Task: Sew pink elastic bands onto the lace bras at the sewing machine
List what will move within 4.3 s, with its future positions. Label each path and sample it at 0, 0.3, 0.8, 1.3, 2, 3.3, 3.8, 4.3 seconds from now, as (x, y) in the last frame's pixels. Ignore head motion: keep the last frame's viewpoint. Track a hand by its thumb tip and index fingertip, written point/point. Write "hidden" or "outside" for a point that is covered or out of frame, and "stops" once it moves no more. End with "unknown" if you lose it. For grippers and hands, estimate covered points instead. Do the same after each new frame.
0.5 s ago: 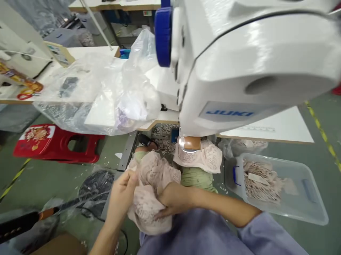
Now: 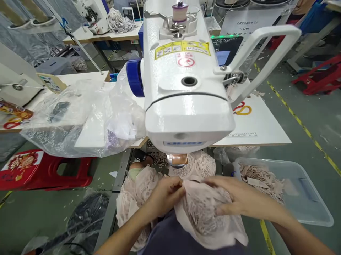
pale pink lace bra: (207, 212) (196, 190) (188, 178) (182, 175) (191, 177) (182, 173) (181, 174) (181, 169)
left hand: (190, 190)/(181, 197) (189, 183)/(178, 190) (168, 155)/(164, 158) (164, 153)/(161, 155) unknown

